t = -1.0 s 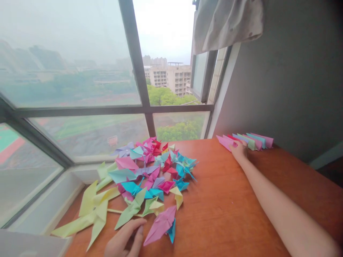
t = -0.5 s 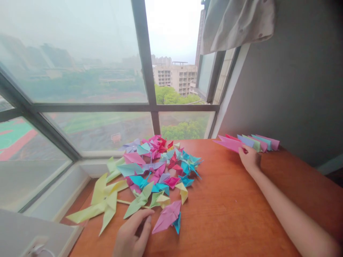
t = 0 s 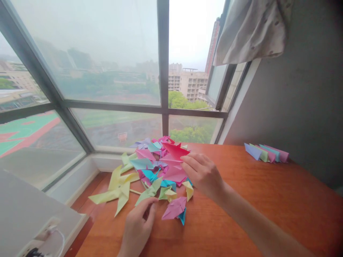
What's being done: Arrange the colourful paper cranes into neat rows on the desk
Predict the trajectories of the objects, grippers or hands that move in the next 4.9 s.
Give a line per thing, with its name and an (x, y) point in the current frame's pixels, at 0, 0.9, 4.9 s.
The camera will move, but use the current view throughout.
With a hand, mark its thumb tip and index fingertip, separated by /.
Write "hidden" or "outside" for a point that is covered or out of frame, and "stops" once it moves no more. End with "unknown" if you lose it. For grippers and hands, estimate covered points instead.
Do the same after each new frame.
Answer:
red folded paper crane: (176, 150) (153, 166) (153, 166)
deep pink folded paper crane: (174, 173) (169, 181) (169, 181)
pink folded paper crane: (173, 161) hidden (164, 168)
pink folded paper crane: (282, 155) (282, 155) (276, 148)
left hand: (155, 204)/(158, 201) (147, 204)/(148, 202) unknown
right hand: (185, 167)/(181, 167) (181, 167)/(168, 165) (273, 153)/(276, 156)

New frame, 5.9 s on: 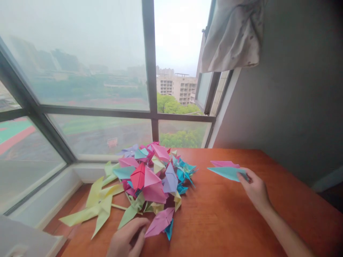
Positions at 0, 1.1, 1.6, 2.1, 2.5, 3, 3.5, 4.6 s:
light teal folded paper crane: (228, 173) (150, 169) stops
pink folded paper crane: (225, 164) (157, 151) stops
left hand: (146, 228)/(150, 228) (141, 229)/(147, 227) (140, 225)/(144, 220) outside/(193, 252) (181, 238)/(188, 240) (199, 232)/(204, 230) (197, 232)/(203, 233) (197, 233)/(204, 234)
right hand: (238, 174)/(236, 171) (172, 164)/(160, 160) (215, 204)/(209, 198) (212, 210)/(205, 209) (212, 210)/(205, 209) (204, 216)/(194, 214) (204, 219)/(194, 218) (204, 220)/(194, 218)

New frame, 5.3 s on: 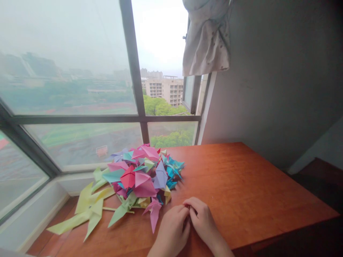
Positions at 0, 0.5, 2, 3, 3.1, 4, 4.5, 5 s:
left hand: (186, 222)/(191, 222) (186, 221)/(192, 220) (186, 221)/(192, 221) (186, 221)/(191, 220) (186, 221)/(191, 220) (186, 219)/(192, 213) stops

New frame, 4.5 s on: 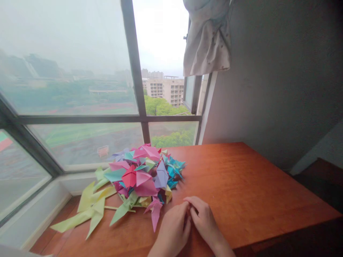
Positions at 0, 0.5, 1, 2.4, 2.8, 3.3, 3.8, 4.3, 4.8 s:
left hand: (187, 218)/(193, 211) (187, 217)/(193, 211) (187, 218)/(193, 211) (186, 219)/(193, 207) (187, 218)/(193, 204) (187, 219)/(192, 205) (183, 218)/(191, 213) (182, 217)/(188, 219) (181, 215)/(189, 207)
right hand: (193, 208)/(183, 202) (192, 208)/(182, 202) (192, 208)/(182, 202) (190, 207)/(183, 204) (190, 206)/(184, 196) (192, 207)/(183, 198) (192, 211)/(183, 209) (190, 209)/(183, 203) (193, 205)/(185, 196)

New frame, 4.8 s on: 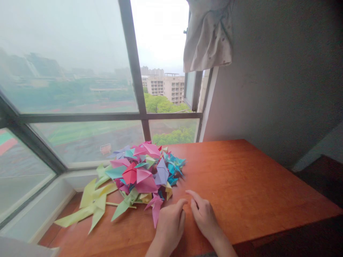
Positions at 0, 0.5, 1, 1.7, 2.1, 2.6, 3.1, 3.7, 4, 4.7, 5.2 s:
pink folded paper crane: (149, 149) (149, 149) (149, 149) (148, 149) (177, 156) (204, 200) (199, 195) (199, 194) (201, 195) (198, 149) (192, 147)
left hand: (181, 211)/(189, 204) (185, 214)/(191, 206) (185, 220)/(190, 215) (185, 225)/(190, 219) (186, 210)/(191, 203) (189, 200)/(191, 199) (184, 204)/(184, 200) (184, 204)/(186, 201) (183, 203)/(185, 200) (186, 218)/(195, 215) (187, 221)/(196, 217)
right hand: (193, 201)/(186, 193) (192, 191)/(189, 192) (160, 156)/(159, 153) (158, 148)/(158, 150) (189, 153)/(188, 153) (219, 190)/(216, 192) (215, 191)/(210, 192) (214, 194)/(211, 197) (217, 193)/(213, 189) (203, 153)/(202, 154) (195, 151)/(196, 150)

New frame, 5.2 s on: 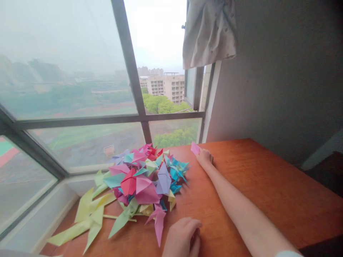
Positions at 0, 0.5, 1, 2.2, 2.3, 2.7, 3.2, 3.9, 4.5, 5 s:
pink folded paper crane: (142, 184) (142, 184) (142, 184) (141, 180) (139, 176) (149, 173) (154, 182) (166, 186) stops
lavender folded paper crane: (164, 178) (164, 178) (164, 178) (164, 178) (164, 178) (164, 178) (164, 178) (195, 169) (198, 198) (194, 208)
left hand: (193, 236)/(203, 232) (193, 237)/(203, 232) (194, 239)/(203, 236) (135, 186)/(136, 185) (132, 181)/(133, 180) (142, 178)/(144, 176) (146, 187)/(149, 184) (161, 194)/(163, 185) (176, 207)/(180, 202) (184, 219)/(190, 218)
right hand: (199, 153)/(200, 151) (201, 150)/(204, 147) (190, 176)/(188, 171) (187, 186)/(183, 180) (187, 186)/(183, 180) (187, 186)/(183, 180) (171, 205)/(162, 199) (211, 177)/(210, 169) (220, 201)/(215, 190) (201, 220)/(193, 211)

